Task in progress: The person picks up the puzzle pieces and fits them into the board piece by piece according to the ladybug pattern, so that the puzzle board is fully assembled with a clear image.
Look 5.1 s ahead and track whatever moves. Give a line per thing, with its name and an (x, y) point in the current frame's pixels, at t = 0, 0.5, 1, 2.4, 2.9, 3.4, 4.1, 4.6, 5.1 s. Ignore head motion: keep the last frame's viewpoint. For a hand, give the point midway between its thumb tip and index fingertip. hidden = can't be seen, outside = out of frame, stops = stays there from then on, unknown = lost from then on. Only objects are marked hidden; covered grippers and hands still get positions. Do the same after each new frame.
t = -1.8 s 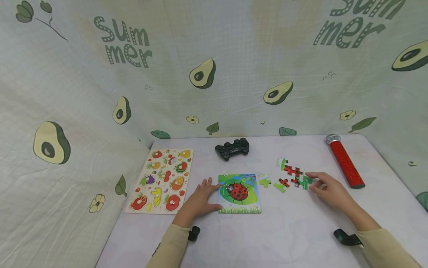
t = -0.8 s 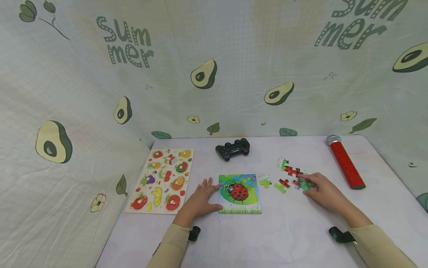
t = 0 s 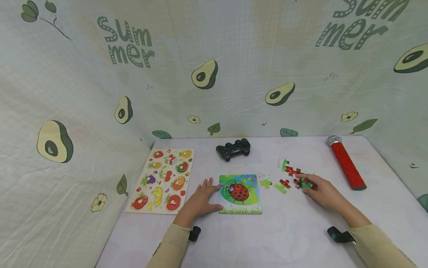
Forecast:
green ladybug-head puzzle piece: (304, 184) (299, 183) (287, 184) (243, 188) (235, 190) (229, 191) stops
right hand: (304, 186) (299, 183) (288, 183) (248, 189) (236, 193) (231, 195) stops

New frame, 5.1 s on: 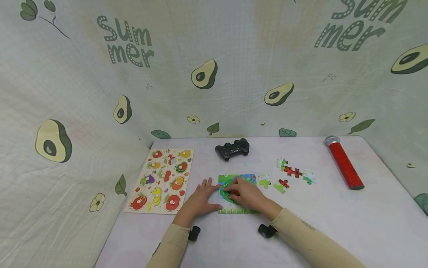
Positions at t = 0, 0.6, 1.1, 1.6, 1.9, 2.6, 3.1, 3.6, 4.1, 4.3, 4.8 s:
red spotted puzzle piece: (292, 172) (292, 172) (292, 172) (292, 172) (292, 172) (292, 172) (293, 171) (293, 172) (292, 171) (289, 173) (280, 177)
right hand: (227, 197) (233, 196) (247, 192) (262, 188) (271, 186) (287, 183) (300, 173) (299, 172) (297, 172) (295, 173) (284, 177)

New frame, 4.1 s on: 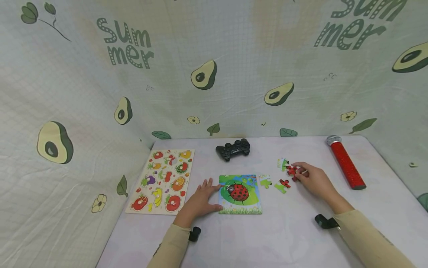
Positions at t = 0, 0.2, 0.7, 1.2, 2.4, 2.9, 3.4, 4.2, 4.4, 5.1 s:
red spotted puzzle piece: (293, 171) (290, 173) (280, 177) (265, 184) (239, 189) stops
right hand: (298, 172) (296, 173) (284, 177) (269, 185) (243, 192) (241, 193) (238, 196) (238, 196) (239, 196) (245, 194)

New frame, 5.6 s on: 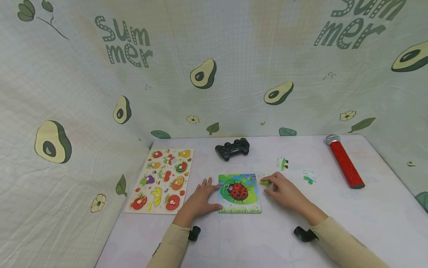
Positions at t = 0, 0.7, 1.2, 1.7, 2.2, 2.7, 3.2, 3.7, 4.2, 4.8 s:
red and lime puzzle piece: (282, 184) (282, 184) (282, 184) (280, 183) (281, 183) (279, 181) (275, 181) (267, 183) (256, 188) (250, 190)
right hand: (266, 188) (283, 186) (284, 186) (282, 186) (282, 183) (281, 180) (279, 180) (271, 182) (259, 188) (250, 191)

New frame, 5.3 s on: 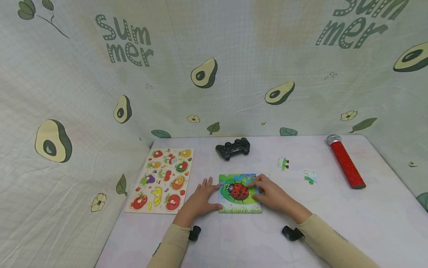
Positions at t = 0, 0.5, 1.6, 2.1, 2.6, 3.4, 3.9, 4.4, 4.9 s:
pale blue and green corner puzzle piece: (310, 176) (310, 176) (310, 176) (310, 176) (311, 176) (313, 176) (305, 179) (298, 179) (288, 183)
right hand: (251, 194) (251, 196) (256, 194) (274, 190) (297, 184) (315, 178) (313, 178) (300, 180) (290, 181)

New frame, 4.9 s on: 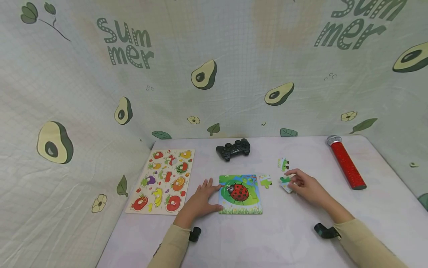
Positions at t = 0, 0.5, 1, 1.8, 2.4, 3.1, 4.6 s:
pale blue and green corner puzzle piece: (288, 184) (277, 187) (264, 190) (244, 196) (232, 199) (228, 204) (227, 205)
right hand: (290, 182) (279, 185) (265, 189) (243, 196) (231, 199) (227, 202) (229, 205)

